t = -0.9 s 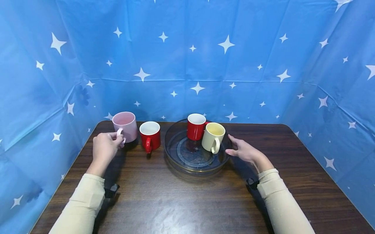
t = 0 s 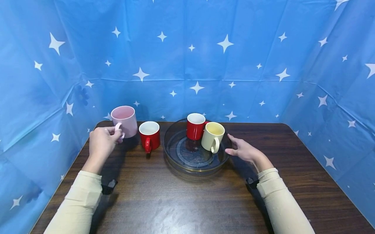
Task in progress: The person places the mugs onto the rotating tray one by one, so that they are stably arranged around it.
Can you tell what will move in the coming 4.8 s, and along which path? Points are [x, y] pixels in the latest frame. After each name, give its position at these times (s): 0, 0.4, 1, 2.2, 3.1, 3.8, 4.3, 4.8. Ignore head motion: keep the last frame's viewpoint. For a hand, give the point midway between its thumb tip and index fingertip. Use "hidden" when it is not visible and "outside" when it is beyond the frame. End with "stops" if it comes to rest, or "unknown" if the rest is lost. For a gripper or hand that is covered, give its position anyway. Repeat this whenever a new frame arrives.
pink mug: [125, 122] [125, 120] [127, 119] [135, 117] [140, 117] [144, 117] [147, 118] [151, 119]
left hand: [122, 129] [122, 128] [123, 126] [129, 124] [133, 124] [136, 124] [138, 125] [141, 126]

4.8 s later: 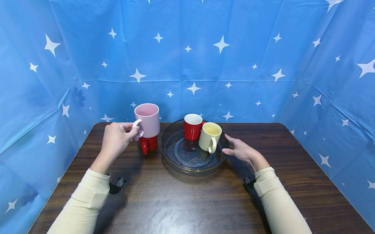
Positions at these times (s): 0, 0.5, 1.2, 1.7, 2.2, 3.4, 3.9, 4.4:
pink mug: [148, 120] [151, 121] [159, 123] [161, 124] [164, 125] [171, 127] [173, 129] [177, 131]
left hand: [138, 127] [141, 127] [147, 129] [150, 129] [152, 130] [158, 134] [161, 135] [164, 136]

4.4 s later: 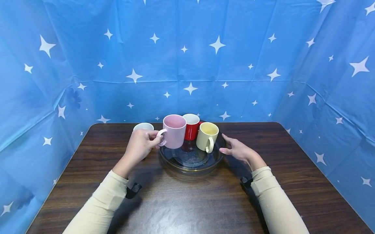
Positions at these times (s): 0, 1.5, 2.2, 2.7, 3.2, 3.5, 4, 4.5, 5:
pink mug: [174, 131] [184, 138] [187, 142] [189, 143] [190, 144] [191, 146] [191, 146] [190, 146] [194, 148]
left hand: [161, 136] [170, 142] [172, 143] [174, 144] [175, 145] [177, 145] [177, 146] [172, 146] [174, 150]

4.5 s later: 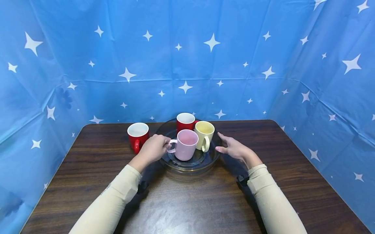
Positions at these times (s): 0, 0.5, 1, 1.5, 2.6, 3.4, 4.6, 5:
pink mug: [186, 145] [190, 147] [194, 151] [196, 151] [197, 151] [197, 151] [201, 148] [203, 147]
pale yellow mug: [204, 135] [204, 135] [204, 135] [204, 135] [204, 135] [204, 135] [199, 128] [197, 128]
red mug with white interior: [186, 124] [186, 124] [186, 124] [186, 124] [186, 124] [186, 124] [179, 127] [176, 128]
left hand: [168, 146] [170, 150] [174, 151] [177, 151] [173, 145] [137, 147] stops

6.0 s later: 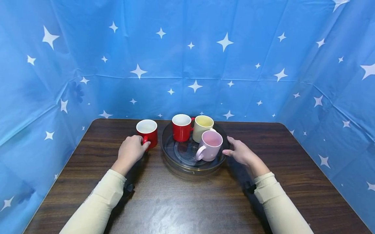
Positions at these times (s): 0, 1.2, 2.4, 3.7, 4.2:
pink mug: [210, 146] [211, 138] stops
red mug with white interior: [148, 133] [147, 133] [147, 133] [144, 128] [145, 126]
pale yellow mug: [202, 127] [193, 128] stops
red mug with white interior: [182, 127] [174, 135] [175, 140] stops
left hand: [146, 144] [145, 144] [142, 142] [138, 135] [137, 133]
right hand: [218, 142] [220, 130] [218, 142] [218, 141] unknown

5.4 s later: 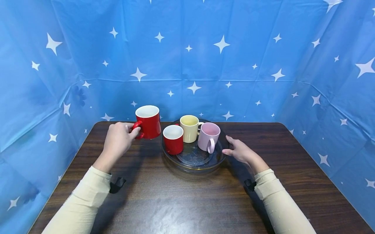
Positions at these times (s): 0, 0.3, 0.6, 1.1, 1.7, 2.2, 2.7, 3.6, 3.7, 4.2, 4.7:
red mug with white interior: [148, 122] [149, 121] [152, 120] [156, 120] [161, 120] [165, 120] [170, 122] [177, 125] [178, 125] [183, 127] [187, 129]
left hand: [139, 128] [140, 127] [142, 125] [146, 125] [149, 124] [152, 124] [156, 124] [162, 126] [163, 127] [167, 128] [171, 129]

